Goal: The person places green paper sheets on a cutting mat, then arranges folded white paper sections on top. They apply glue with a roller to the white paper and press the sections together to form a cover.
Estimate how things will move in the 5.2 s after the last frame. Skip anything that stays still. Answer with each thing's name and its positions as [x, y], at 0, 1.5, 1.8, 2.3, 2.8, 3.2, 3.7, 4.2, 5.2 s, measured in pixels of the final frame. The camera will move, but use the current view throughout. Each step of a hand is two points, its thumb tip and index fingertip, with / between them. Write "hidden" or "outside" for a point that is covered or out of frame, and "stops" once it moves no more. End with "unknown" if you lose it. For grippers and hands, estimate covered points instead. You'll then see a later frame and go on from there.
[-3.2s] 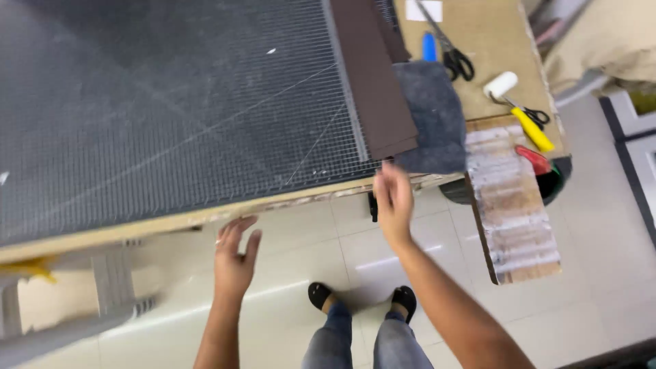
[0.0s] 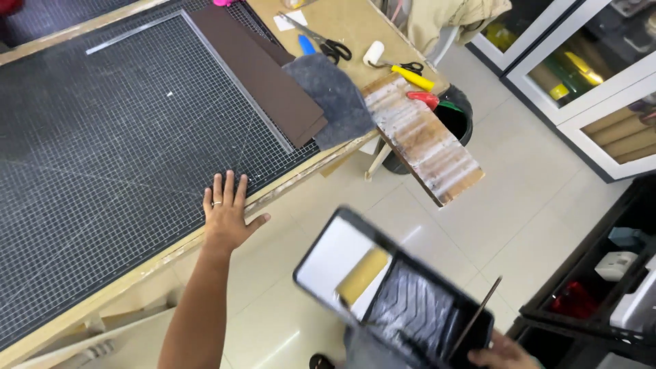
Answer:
black paint tray with foam roller: [395, 297] [488, 52] [492, 38] [484, 47] [444, 37] [446, 34] [434, 3] [362, 27] [347, 21]
small black scissors: [406, 67] [417, 61] [414, 66] [366, 1] [304, 44] [298, 40] stops
small white roller with yellow handle: [398, 70] [398, 70] [398, 70] [398, 70] [398, 70] [398, 70] [407, 71] [371, 102] [366, 14]
left hand: [269, 216]/[242, 176] [404, 69]/[408, 68] [402, 73]/[403, 74] [346, 14]/[368, 6] [285, 48]/[299, 45] [360, 39]/[371, 36] [391, 70]/[408, 63] [358, 95]/[366, 89] [351, 11]/[363, 2]
right hand: [471, 355]/[469, 323] [537, 138]/[542, 132] [538, 127]/[545, 124] [536, 138]/[542, 133] [492, 119]/[496, 113] [495, 116]/[500, 113] [488, 70]/[488, 65] [402, 71]/[410, 73] [421, 56]/[424, 58]

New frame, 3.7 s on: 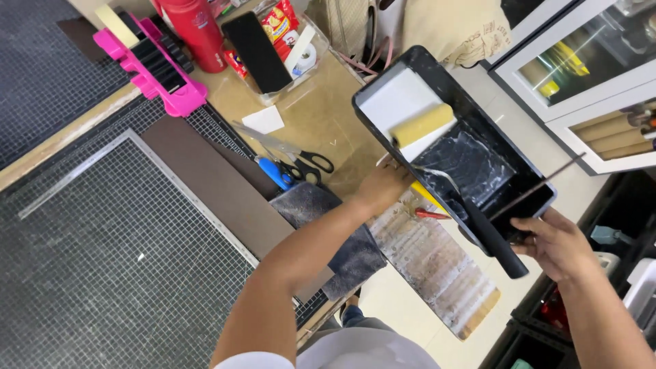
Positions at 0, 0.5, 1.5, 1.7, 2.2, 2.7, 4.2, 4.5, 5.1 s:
black paint tray with foam roller: [452, 154] [360, 141] [338, 131] stops
small white roller with yellow handle: [415, 186] [385, 266] [378, 199] [430, 206] [434, 243] [401, 235] [374, 228] stops
left hand: [396, 183]/[416, 177] [369, 253]/[378, 249] [358, 190]/[372, 184] [414, 197]/[422, 193] [336, 186]/[342, 169] [325, 225]/[334, 208] outside outside outside
right hand: [514, 221]/[512, 206] [410, 187]/[416, 179] [434, 184]/[434, 176] [466, 214]/[444, 199] [439, 262]/[440, 243] [404, 245]/[400, 231] outside outside outside

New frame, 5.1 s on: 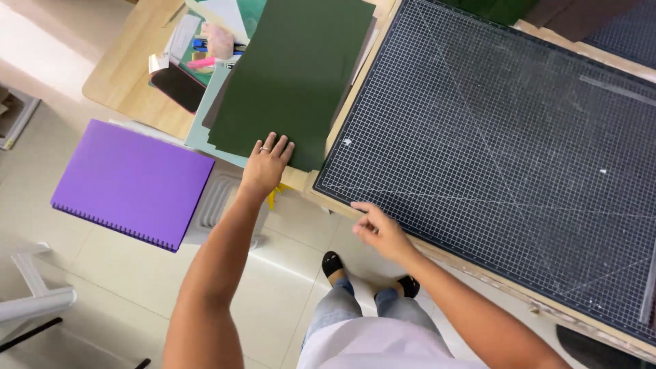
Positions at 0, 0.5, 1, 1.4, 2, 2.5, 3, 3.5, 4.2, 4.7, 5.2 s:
single green paper sheet: [292, 80] [287, 79] [336, 146] [464, 144] [527, 189] [529, 177] [537, 195] stops
stack of green paper sheets: [287, 87] [287, 87] [287, 87] [287, 87] [287, 87] [287, 87] [287, 87] [293, 78] [294, 41] outside [324, 103]
left hand: [277, 164]/[291, 145] [279, 169]/[281, 163] [313, 135]/[313, 100] [393, 89]/[395, 52] [427, 126]/[420, 112] [467, 194]/[466, 165] [475, 204]/[472, 174] [279, 160]/[260, 174] [267, 69]/[268, 79] outside [298, 154]/[299, 129]
right hand: [354, 230]/[352, 208] [329, 160]/[335, 156] [409, 163]/[419, 154] [597, 223]/[581, 204] [639, 195]/[648, 189] [585, 207]/[610, 191] [575, 232]/[596, 214] [502, 191]/[515, 172] [332, 141]/[336, 132] [331, 89]/[331, 95] [439, 22]/[423, 28]

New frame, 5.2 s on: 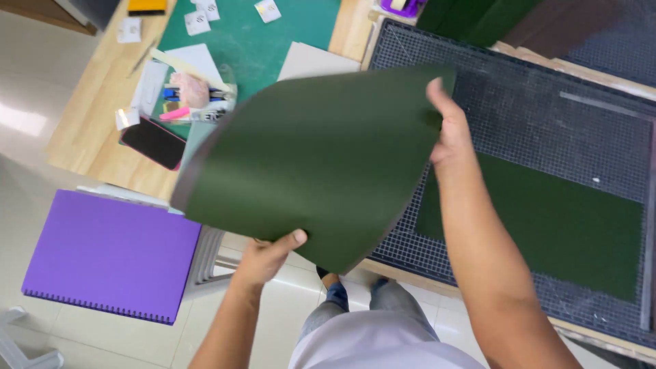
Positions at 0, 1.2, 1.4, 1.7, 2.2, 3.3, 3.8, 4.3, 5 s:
stack of green paper sheets: [318, 164] [382, 180] [382, 180] [382, 180] [382, 180] [382, 180] [382, 180] [381, 188] [355, 177]
stack of square white boards: [318, 64] [309, 84] [309, 85] [312, 80] [315, 34] [530, 84] stops
stack of narrow white strips: hidden [294, 121] [295, 120] [295, 122] [288, 85] [469, 103] [471, 121] [482, 183] [437, 161]
left hand: [302, 234]/[298, 204] [306, 126]/[279, 147] [308, 118]/[284, 140] [308, 121]/[291, 136] [293, 102]/[276, 104] [460, 106]/[446, 99] [460, 126]/[449, 118] [340, 171]/[315, 165] [315, 186]/[306, 175]
right hand: [433, 81]/[414, 82] [313, 73]/[320, 35] [314, 77]/[322, 51] [315, 75]/[324, 58] [324, 39]/[343, 9] [544, 87]/[555, 97] [518, 137]/[519, 124] [472, 195]/[468, 194] [428, 174]/[428, 173]

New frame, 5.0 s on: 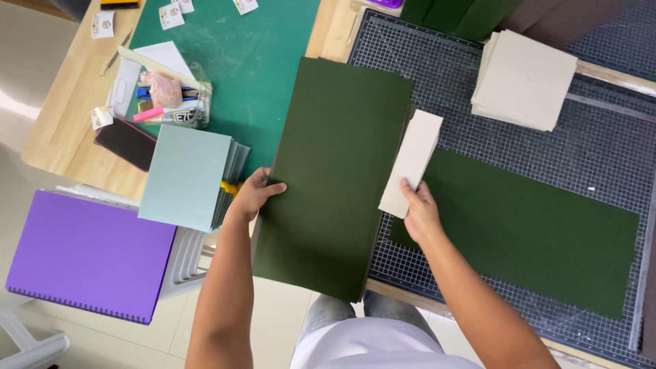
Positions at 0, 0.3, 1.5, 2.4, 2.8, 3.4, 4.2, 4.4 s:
stack of green paper sheets: [333, 176] [323, 166] [308, 147] stops
stack of square white boards: [524, 80] [524, 80] [524, 80] [524, 80] [526, 81] [535, 102] [536, 123] [569, 120]
stack of narrow white strips: [412, 164] [413, 171] [414, 186] [453, 70] [468, 72] stops
L-shaped metal ruler: [652, 195] [652, 195] [652, 195] [652, 195] [652, 195] [652, 195] outside outside
left hand: [289, 186]/[281, 175] [276, 171]/[267, 157] [390, 183]/[370, 154] [461, 87]/[437, 52] [493, 92]/[477, 69] [526, 106]/[490, 101] [534, 119]/[494, 109] [554, 125]/[532, 100]
right hand: [403, 177]/[405, 176] [406, 184]/[407, 182] [404, 201]/[409, 201] [556, 256]/[573, 245] [576, 137]/[589, 127] [549, 127]/[551, 119] outside [604, 170]/[653, 147]

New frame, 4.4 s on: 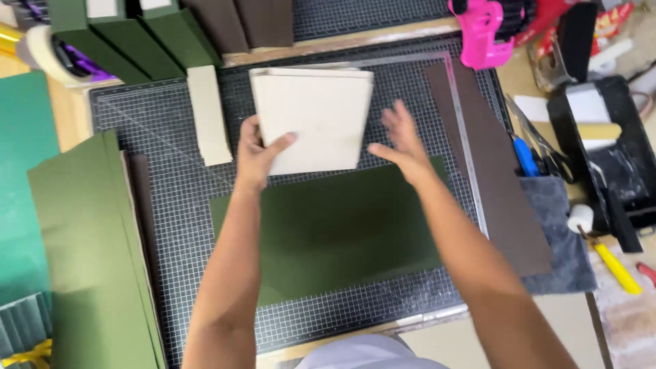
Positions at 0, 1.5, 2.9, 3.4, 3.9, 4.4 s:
stack of square white boards: [312, 120] [322, 129] [282, 111] stops
single square white board: hidden hidden [284, 107] [284, 107] [288, 105] [288, 194]
single narrow white strip: hidden hidden [207, 103] [209, 108] [203, 115] [176, 156]
left hand: [294, 135]/[269, 118] [287, 150]/[238, 103] [228, 132]/[183, 104] [230, 137]/[186, 110] [224, 135]/[184, 118] [202, 176]/[176, 171]
right hand: [369, 148]/[401, 104] [348, 145]/[390, 77] [301, 113]/[323, 94] [319, 119]/[328, 108] [328, 114]/[337, 106] [328, 210]/[332, 195]

